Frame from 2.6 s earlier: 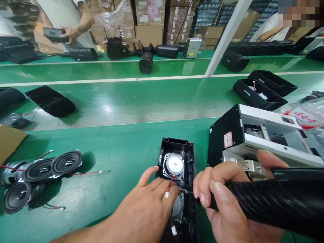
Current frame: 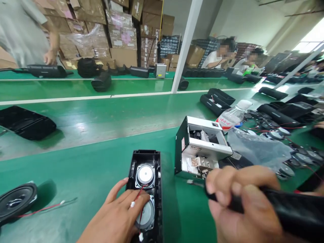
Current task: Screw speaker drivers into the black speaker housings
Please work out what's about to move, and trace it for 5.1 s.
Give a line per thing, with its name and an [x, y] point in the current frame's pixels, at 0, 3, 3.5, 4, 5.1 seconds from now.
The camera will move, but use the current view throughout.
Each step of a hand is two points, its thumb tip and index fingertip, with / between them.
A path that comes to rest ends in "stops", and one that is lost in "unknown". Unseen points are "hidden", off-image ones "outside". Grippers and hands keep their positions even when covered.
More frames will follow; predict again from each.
black electric screwdriver: [278, 208] hidden hidden [312, 172] [211, 179]
black speaker housing: [145, 196] [149, 173] [143, 192] [131, 207] [149, 205]
round silver speaker driver: [145, 213] hidden [143, 208] [140, 192] [148, 196]
left hand: [129, 220]/[151, 202] [158, 198]/[154, 195] [160, 178]/[154, 175] [115, 199]/[132, 175] [144, 204]/[151, 206]

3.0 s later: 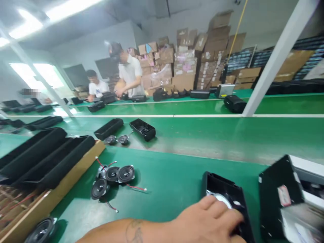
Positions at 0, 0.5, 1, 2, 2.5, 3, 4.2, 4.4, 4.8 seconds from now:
black speaker housing: [225, 206] [216, 225] [201, 232] outside outside outside outside outside outside
round silver speaker driver: hidden outside [210, 222] [225, 234] [228, 234] hidden [225, 234] stops
left hand: outside/[234, 240] [241, 223]/[231, 213] [184, 210]/[200, 196] [220, 241]/outside outside/[237, 240] [237, 238]/outside [223, 228]/[231, 229] [215, 223]/[225, 230] [213, 222]/[224, 228]

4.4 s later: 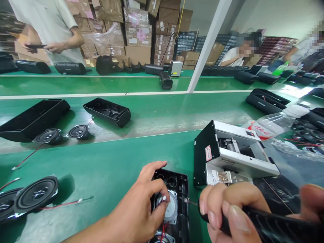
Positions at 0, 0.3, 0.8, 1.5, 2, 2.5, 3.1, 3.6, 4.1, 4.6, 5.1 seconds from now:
black electric screwdriver: hidden [248, 210] [260, 190] [312, 203] outside outside [249, 240] [257, 237] [280, 228] outside hidden
black speaker housing: [170, 217] [170, 217] [167, 221] [167, 217] [169, 216] [171, 218] [171, 218] [172, 218] [169, 216] [166, 211] [168, 214]
round silver speaker driver: [168, 206] [167, 205] [167, 205] [167, 204] [169, 196] [169, 197] [169, 197] [171, 197] [168, 194] [166, 189] [167, 192]
left hand: [160, 201]/[167, 204] [158, 201]/[166, 204] [158, 194]/[168, 175] [158, 188]/[164, 170] [156, 184]/[164, 166] [156, 189]/[166, 168] [157, 189]/[166, 168] [158, 190]/[167, 168] [159, 184]/[165, 167] [156, 181]/[161, 162] [156, 185]/[163, 164]

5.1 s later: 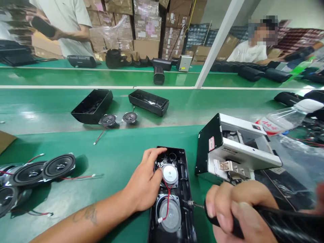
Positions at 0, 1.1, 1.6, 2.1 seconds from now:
black electric screwdriver: hidden [251, 186] [317, 203] outside
black speaker housing: [170, 192] [171, 191] [169, 190] [168, 185]
round silver speaker driver: [170, 175] [171, 174] [169, 172] [166, 168]
left hand: [159, 168]/[166, 151] [160, 167]/[167, 150] [160, 164]/[165, 149] [158, 158]/[161, 145]

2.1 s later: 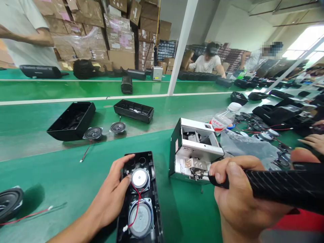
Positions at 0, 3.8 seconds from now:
black electric screwdriver: [276, 186] [307, 189]
left hand: [130, 171]/[134, 156] [201, 151]/[209, 133]
right hand: [227, 159]/[291, 150] [266, 167]/[269, 170]

